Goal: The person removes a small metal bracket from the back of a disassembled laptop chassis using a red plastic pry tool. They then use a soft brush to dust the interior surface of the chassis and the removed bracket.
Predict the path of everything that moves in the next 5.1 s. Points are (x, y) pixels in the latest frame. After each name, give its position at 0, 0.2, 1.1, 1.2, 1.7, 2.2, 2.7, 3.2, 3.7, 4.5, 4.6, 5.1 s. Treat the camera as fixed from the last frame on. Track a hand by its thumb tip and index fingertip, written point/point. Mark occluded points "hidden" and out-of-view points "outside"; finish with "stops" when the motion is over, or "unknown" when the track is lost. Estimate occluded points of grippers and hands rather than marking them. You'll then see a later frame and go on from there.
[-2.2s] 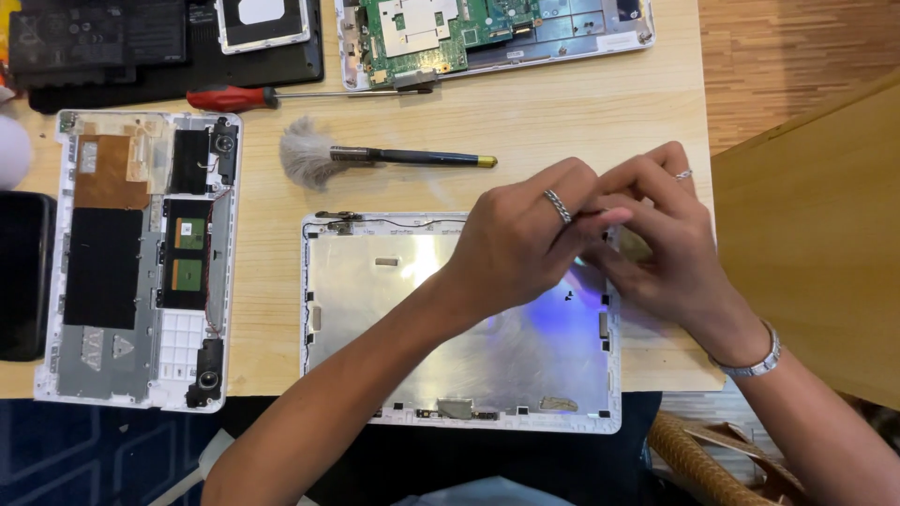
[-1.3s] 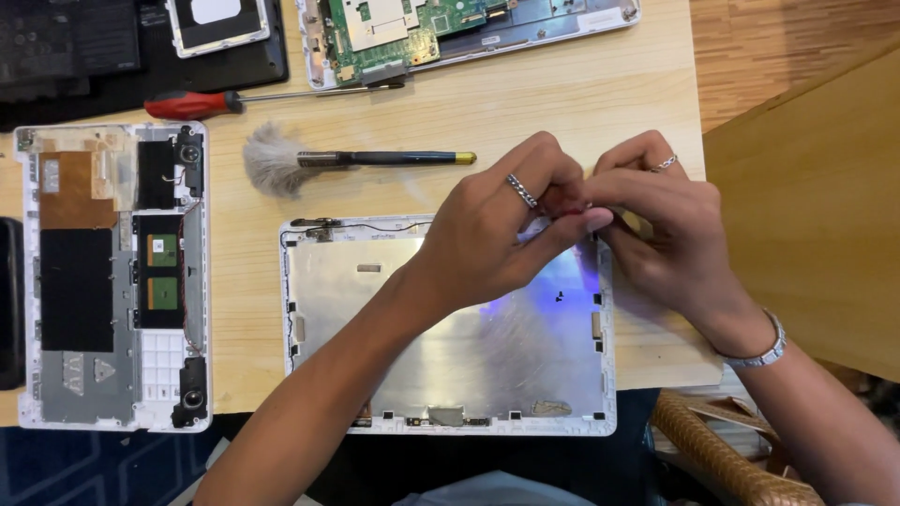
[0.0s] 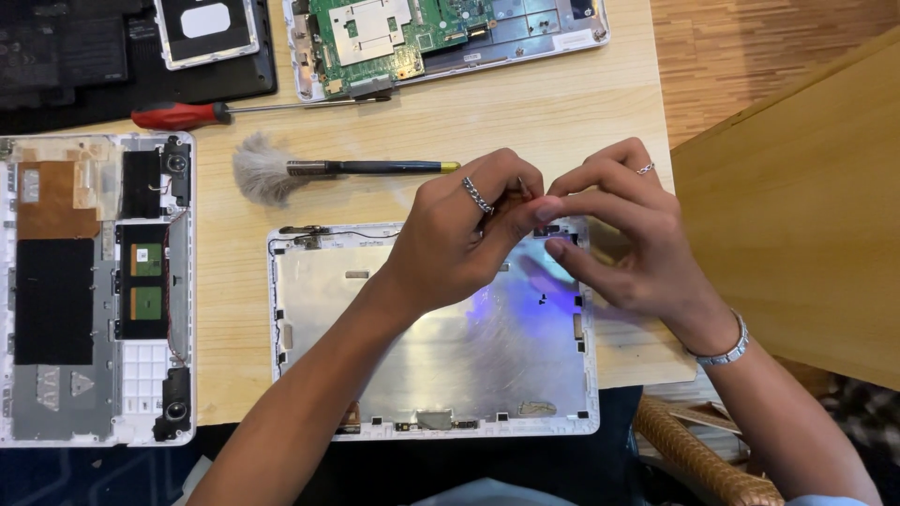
left hand: (548, 206)/(532, 210) (542, 204)/(528, 211) (543, 203)/(532, 203) (544, 205)/(533, 205) (541, 200)/(523, 210) (543, 198)/(511, 216) (572, 193)/(557, 198) (568, 202)/(559, 199) (572, 211)/(573, 207) (581, 207)/(580, 190) (569, 200)/(565, 203) (579, 206)/(560, 207)
right hand: (547, 237)/(545, 211) (539, 237)/(542, 214) (563, 218)/(579, 229) (561, 217)/(580, 230) (552, 246)/(553, 238) (571, 264)/(564, 257) (534, 214)/(540, 223) (543, 208)/(543, 210) (533, 222)/(536, 227) (542, 215)/(538, 226) (550, 214)/(548, 227) (536, 234)/(532, 231)

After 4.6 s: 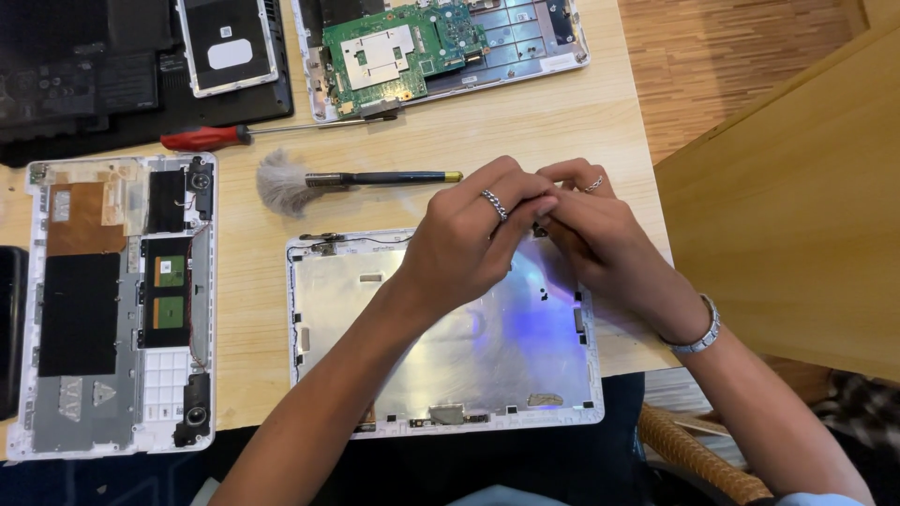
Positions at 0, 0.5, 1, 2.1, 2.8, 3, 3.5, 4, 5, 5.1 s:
small metal hinge bracket: (543, 229) (547, 214) (550, 200) (547, 200) (552, 201) (558, 195) (558, 195) (558, 195) (539, 193) (530, 192)
thin red pry tool: hidden hidden (546, 189) (495, 127) (503, 130) (520, 198) (518, 280) (514, 276) (381, 193) (391, 210)
left hand: (554, 197)/(550, 201) (563, 203)/(546, 205) (543, 185)/(541, 185) (503, 131)/(494, 144) (506, 140)/(501, 150) (514, 201)/(508, 203) (505, 281)/(501, 281) (500, 277)/(496, 278) (366, 192)/(364, 198) (378, 202)/(372, 206)
right hand: (539, 217)/(538, 229) (528, 235)/(524, 232) (564, 200)/(535, 165) (559, 179)/(546, 173) (562, 182)/(550, 176) (574, 171)/(558, 171) (561, 301)/(559, 270) (555, 295)/(560, 285) (554, 196)/(558, 186) (546, 193)/(553, 182)

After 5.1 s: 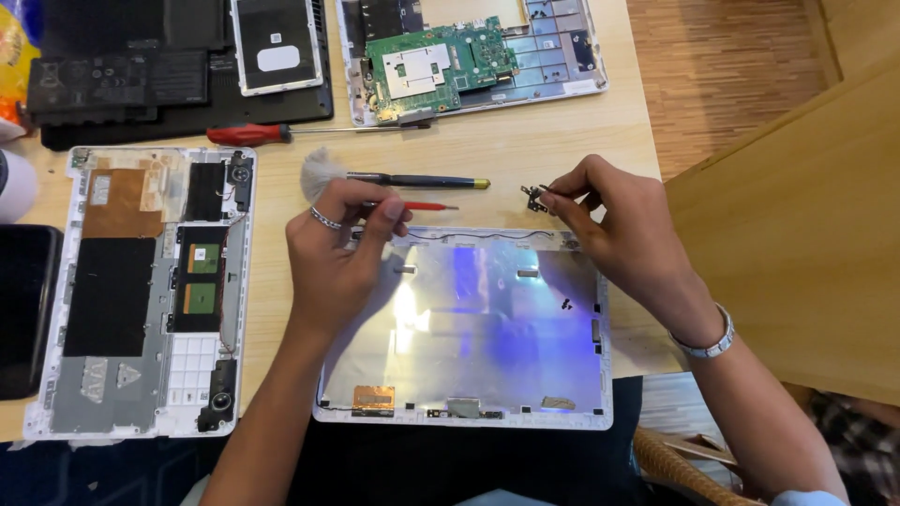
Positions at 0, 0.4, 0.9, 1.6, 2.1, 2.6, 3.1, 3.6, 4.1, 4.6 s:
small metal hinge bracket: (537, 198) (491, 233) (505, 261) (488, 266) (489, 268) (500, 269) (500, 280) (513, 262) (510, 261) (542, 192)
thin red pry tool: (412, 205) (428, 240) hidden hidden hidden hidden hidden hidden hidden hidden
left hand: (401, 197)/(394, 201) (402, 217)/(411, 213) (502, 276)/(499, 243) (488, 281)/(481, 277) (486, 277)/(480, 281) (479, 250)/(495, 249) (472, 246)/(507, 243) (477, 255)/(510, 241) (468, 252)/(507, 240) (439, 261)/(454, 249)
right hand: (551, 201)/(557, 191) (509, 233)/(512, 236) (521, 261)/(533, 274) (506, 263)/(497, 271) (507, 267)/(498, 271) (517, 288)/(514, 280) (512, 278)/(508, 257) (521, 275)/(527, 274) (516, 273)/(528, 277) (550, 193)/(558, 204)

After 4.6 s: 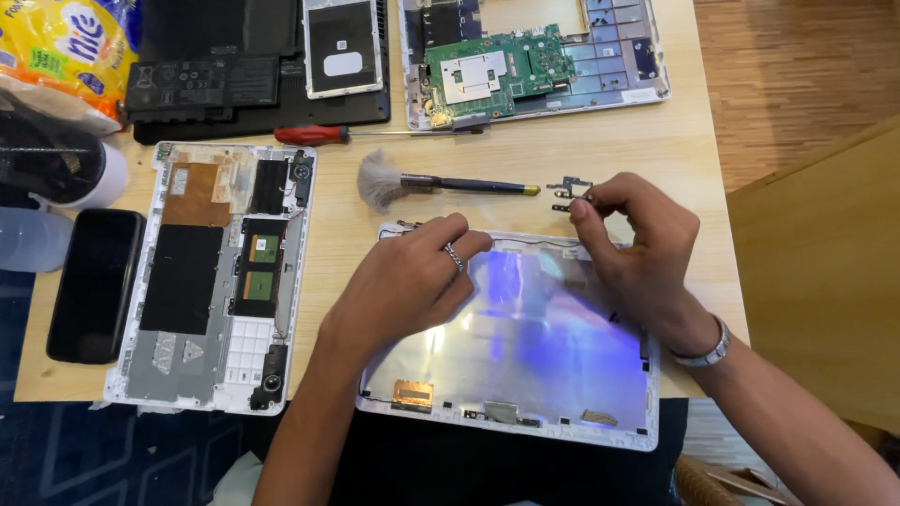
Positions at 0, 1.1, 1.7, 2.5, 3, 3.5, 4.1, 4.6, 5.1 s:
small metal hinge bracket: (570, 194) (601, 166) (629, 143) (626, 139) (609, 145) (604, 150) (602, 165) (587, 165) (573, 179)
soft brush with black and yellow handle: (446, 183) (445, 192) (601, 257) (530, 187) (380, 193) (411, 218) (342, 201) (359, 201) (369, 209)
white laptop lid chassis with silver lining: (510, 332) (510, 332) (510, 332) (512, 339) (526, 282) stops
left hand: (463, 257)/(479, 247) (454, 193)/(476, 179) (577, 264)/(604, 247) (516, 195)/(510, 175) (378, 203)/(373, 192) (410, 282)/(400, 262) (329, 253)/(316, 246) (341, 225)/(318, 227) (353, 217)/(328, 225)
right hand: (579, 196)/(587, 208) (614, 169)/(608, 187) (641, 142)/(634, 172) (639, 140)/(633, 167) (619, 143)/(616, 170) (616, 147)/(617, 175) (612, 162)/(622, 177) (599, 165)/(609, 165) (587, 181)/(597, 183)

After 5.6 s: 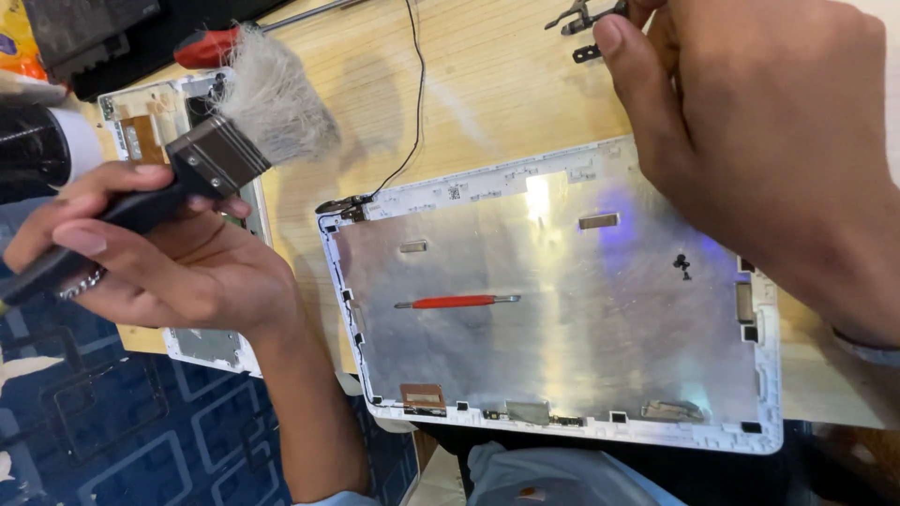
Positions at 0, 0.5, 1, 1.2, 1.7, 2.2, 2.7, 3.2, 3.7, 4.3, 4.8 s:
small metal hinge bracket: (585, 27) outside outside outside outside outside outside outside outside outside outside
soft brush with black and yellow handle: (172, 190) (137, 98) (180, 83) (182, 99) (286, 135) (411, 181) (337, 128) (439, 44) (644, 116) (621, 116) (674, 24)
left hand: (74, 236)/(93, 218) outside/(102, 102) (66, 89)/(114, 69) (98, 88)/(147, 71) (246, 107)/(281, 89) (447, 179)/(465, 166) (338, 131)/(360, 109) (495, 59)/(477, 25) (663, 146)/(656, 139) (642, 130)/(631, 105) (707, 23)/(668, 17)
right hand: (619, 27)/(650, 39) outside/(636, 2) outside outside outside outside outside outside outside outside outside

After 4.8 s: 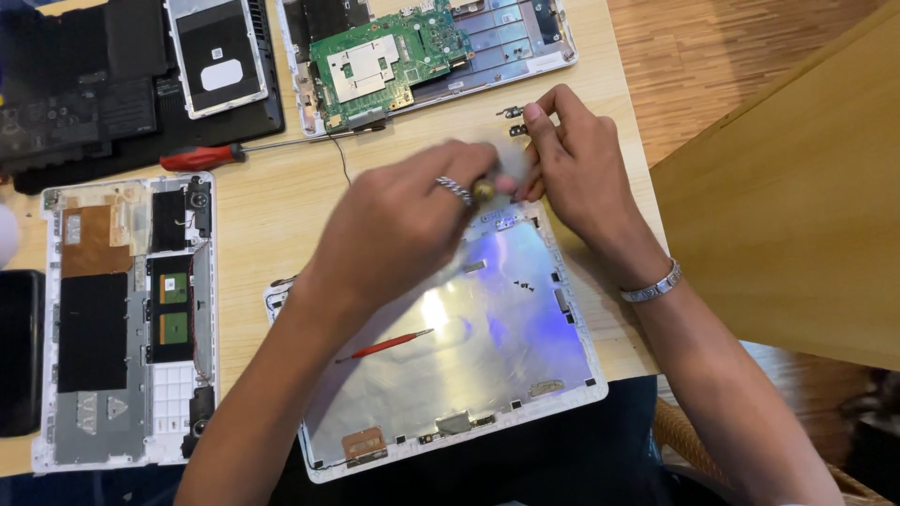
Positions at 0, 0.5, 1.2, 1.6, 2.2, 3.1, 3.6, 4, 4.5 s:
small metal hinge bracket: (515, 117) (512, 120) (502, 121) (500, 130) (516, 142) (508, 163) (453, 194) (445, 210) (450, 212)
soft brush with black and yellow handle: (495, 180) (449, 237) (455, 236) (366, 180) (420, 180) (440, 152) stops
left hand: (508, 180)/(493, 177) (457, 244)/(454, 236) (452, 246)/(459, 226) (358, 175)/(358, 166) (422, 220)/(441, 220) (400, 190)/(420, 176) (442, 223)/(451, 218) (430, 224)/(438, 227) (422, 216)/(425, 215)
right hand: (525, 103)/(533, 137) (521, 109)/(528, 141) (518, 109)/(512, 134) (512, 119)/(508, 144) (531, 126)/(523, 149) (517, 141)/(514, 164) (464, 193)/(460, 197) (465, 209)/(458, 214) (476, 199)/(474, 203)

